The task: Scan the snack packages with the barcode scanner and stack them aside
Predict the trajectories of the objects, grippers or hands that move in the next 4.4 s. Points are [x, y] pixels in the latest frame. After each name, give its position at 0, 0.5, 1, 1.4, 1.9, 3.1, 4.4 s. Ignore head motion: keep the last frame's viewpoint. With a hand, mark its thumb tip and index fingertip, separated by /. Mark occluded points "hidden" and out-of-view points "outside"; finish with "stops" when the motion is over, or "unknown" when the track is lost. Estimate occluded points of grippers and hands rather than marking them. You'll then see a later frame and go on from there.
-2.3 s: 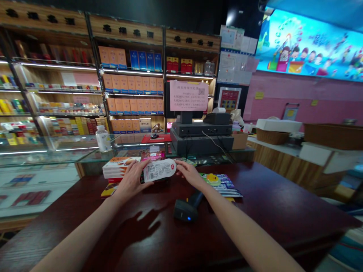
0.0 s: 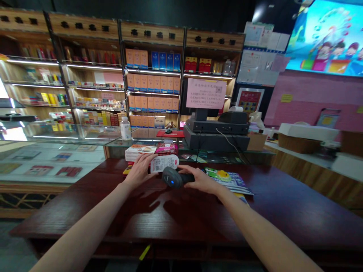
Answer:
black handheld barcode scanner: [176, 178] [180, 179] [194, 189] stops
green oval snack pack: [164, 163] [166, 163] [167, 164] [172, 168] [167, 171] [164, 177] [166, 175]
left hand: [157, 172]/[157, 156] [157, 172]/[158, 155] [158, 173]/[159, 156] [163, 176]/[165, 159] [155, 174]/[161, 165] [150, 179]/[155, 180] [210, 168]/[213, 163]
right hand: [184, 187]/[177, 167] [189, 187]/[181, 167] [207, 194]/[193, 177] [188, 168]/[185, 161] [178, 171]/[177, 167] [174, 176]/[170, 176] [222, 179]/[220, 164]

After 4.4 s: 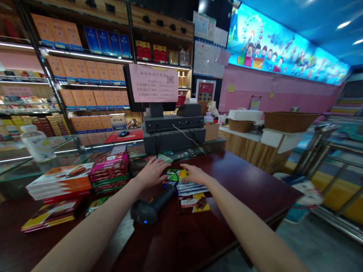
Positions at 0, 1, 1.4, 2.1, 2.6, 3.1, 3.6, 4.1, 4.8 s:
green and yellow oval snack pack: [176, 175] [179, 166] [168, 168] [129, 184] [105, 197] [105, 195] [107, 194] [109, 197] [97, 208]
left hand: [167, 176]/[171, 167] [173, 179]/[175, 159] [163, 181]/[165, 159] [123, 194]/[122, 169] [102, 207]/[100, 183] [96, 202]/[101, 189] [106, 204]/[92, 172] [101, 209]/[98, 181] [91, 219]/[89, 192]
right hand: [182, 182]/[180, 165] [194, 170]/[183, 155] [180, 172]/[170, 152] [145, 191]/[139, 161] [136, 197]/[123, 180] [132, 190]/[131, 179] [134, 175]/[136, 179] [135, 178]/[136, 182] [169, 205]/[151, 197]

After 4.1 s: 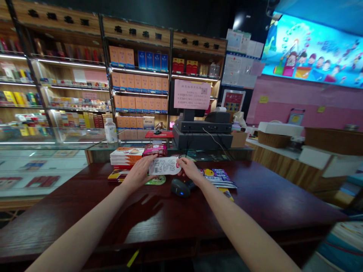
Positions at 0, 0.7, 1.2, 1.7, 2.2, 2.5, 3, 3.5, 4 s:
black handheld barcode scanner: [182, 188] [182, 187] [176, 180] [166, 179] [166, 179] [175, 182] [184, 185] [190, 181] [190, 181]
green and yellow oval snack pack: [164, 166] [158, 171] [157, 169] [155, 166] [155, 165] [154, 166] [157, 167] [164, 168] [162, 164]
left hand: [155, 175]/[157, 155] [149, 180]/[151, 162] [148, 179]/[150, 162] [145, 176]/[145, 158] [145, 175]/[145, 158] [144, 177]/[144, 159] [148, 177]/[149, 159] [154, 177]/[156, 159] [154, 174]/[152, 155]
right hand: [177, 161]/[177, 164] [199, 188]/[185, 178] [188, 185]/[177, 172] [178, 185]/[167, 166] [178, 184]/[168, 165] [186, 185]/[176, 169] [197, 185]/[184, 171] [176, 166]/[174, 164] [174, 165]/[173, 162]

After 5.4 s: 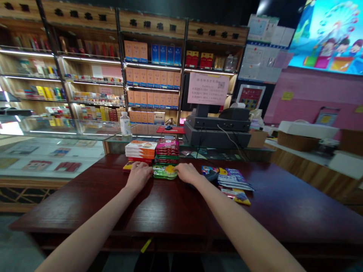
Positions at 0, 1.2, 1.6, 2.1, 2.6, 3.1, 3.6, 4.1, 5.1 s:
long blue and white snack packet: [235, 175] hidden hidden [236, 170] [236, 171] [234, 160] [208, 158] [184, 159] [174, 162]
left hand: [150, 173]/[152, 175] [206, 166]/[206, 163] [222, 176]/[223, 173] [226, 177]/[223, 176] [222, 173]/[224, 169] [222, 169]/[223, 157] [193, 161]/[197, 153] [172, 162]/[173, 159] [161, 165]/[163, 160]
right hand: [179, 171]/[173, 171] [227, 169]/[218, 166] [233, 173]/[226, 170] [233, 176]/[230, 176] [244, 169]/[240, 170] [245, 158]/[242, 158] [218, 156]/[217, 156] [196, 160]/[194, 159] [202, 167]/[195, 160]

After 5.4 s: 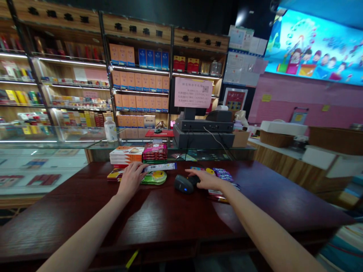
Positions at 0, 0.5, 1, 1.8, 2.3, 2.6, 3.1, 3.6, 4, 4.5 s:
black handheld barcode scanner: [186, 184] [182, 180] [168, 175] [177, 178] [182, 182] stops
long blue and white snack packet: [159, 167] [158, 168] [154, 167] [154, 168] [154, 168] [154, 168] [148, 169] [131, 177] [125, 187] [118, 188]
left hand: [146, 172]/[148, 166] [145, 173]/[148, 166] [143, 172]/[145, 166] [142, 172]/[144, 166] [142, 173]/[143, 166] [141, 173]/[142, 166] [133, 173]/[135, 167] [119, 181]/[124, 175] [108, 192]/[115, 189] [101, 192]/[110, 189]
right hand: [200, 185]/[185, 171] [192, 183]/[181, 169] [177, 181]/[171, 160] [186, 183]/[178, 164] [191, 188]/[181, 170] [186, 171]/[179, 163] [160, 166]/[158, 168] [145, 174]/[143, 174] [135, 186]/[133, 184] [130, 192]/[127, 193]

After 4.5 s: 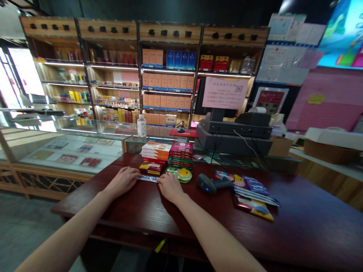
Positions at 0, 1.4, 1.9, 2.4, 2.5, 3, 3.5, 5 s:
pink, blue and yellow oval snack pack: [230, 178] [230, 178] [230, 178] [233, 175] [233, 175] [229, 172] [243, 170] [215, 160]
left hand: [136, 179]/[142, 178] [194, 168]/[197, 167] [219, 170]/[221, 170] [225, 172]/[226, 172] [225, 174]/[227, 172] [221, 172]/[224, 168] [219, 171]/[224, 165] [206, 164]/[206, 158]
right hand: [160, 184]/[157, 185] [216, 169]/[209, 168] [241, 175]/[233, 173] [246, 180]/[239, 172] [243, 180]/[238, 171] [236, 178]/[233, 166] [252, 175]/[247, 162] [223, 166]/[221, 160]

